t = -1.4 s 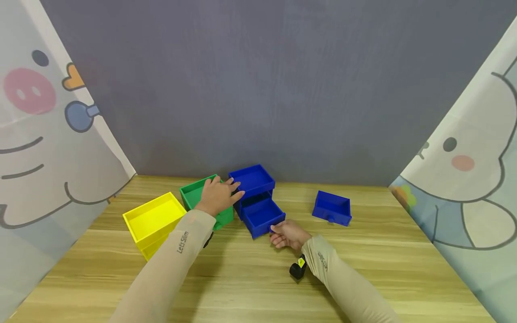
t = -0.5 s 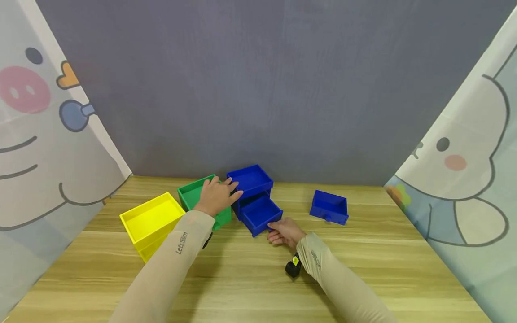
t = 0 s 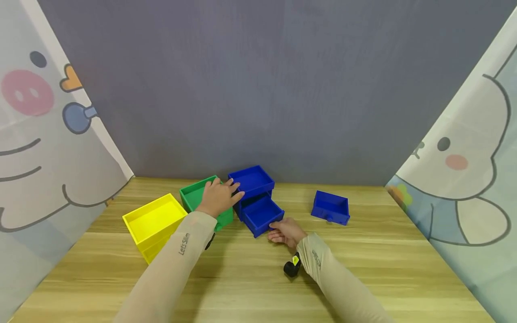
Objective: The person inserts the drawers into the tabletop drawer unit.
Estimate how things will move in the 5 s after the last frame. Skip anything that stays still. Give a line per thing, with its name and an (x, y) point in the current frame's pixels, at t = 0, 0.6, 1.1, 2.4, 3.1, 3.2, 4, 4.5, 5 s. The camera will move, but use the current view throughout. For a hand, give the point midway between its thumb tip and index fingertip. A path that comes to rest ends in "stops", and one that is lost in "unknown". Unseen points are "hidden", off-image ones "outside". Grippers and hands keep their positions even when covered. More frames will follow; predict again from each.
small blue plastic drawer: (263, 216) (263, 215) (260, 213) (258, 210) stops
right hand: (268, 232) (267, 229) (263, 226) (260, 221) (258, 218) (257, 217) (255, 214) (271, 221) (324, 224)

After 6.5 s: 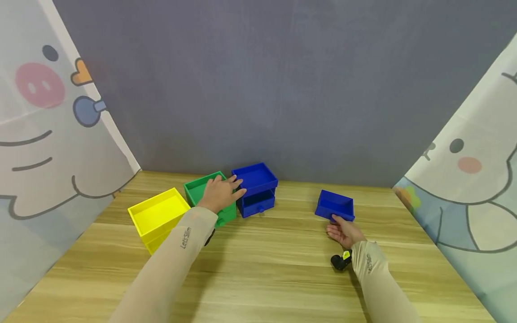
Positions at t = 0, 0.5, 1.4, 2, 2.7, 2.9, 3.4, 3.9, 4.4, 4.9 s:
small blue plastic drawer: (335, 206) (333, 208) (313, 208) (295, 209) (277, 209) (275, 208) (269, 206) stops
right hand: (333, 221) (331, 223) (317, 227) (300, 229) (281, 229) (279, 228) (272, 226) stops

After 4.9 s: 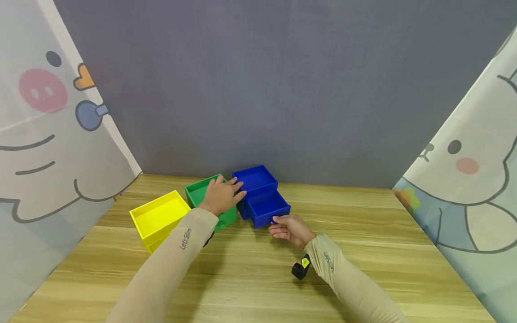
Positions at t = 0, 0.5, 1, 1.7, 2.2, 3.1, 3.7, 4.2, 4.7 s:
small blue plastic drawer: (267, 208) (267, 209) (267, 207) (266, 206) (265, 206) (265, 205) (262, 202) stops
right hand: (270, 226) (270, 226) (270, 223) (267, 220) (267, 220) (270, 216) (265, 209) (264, 211) (260, 207)

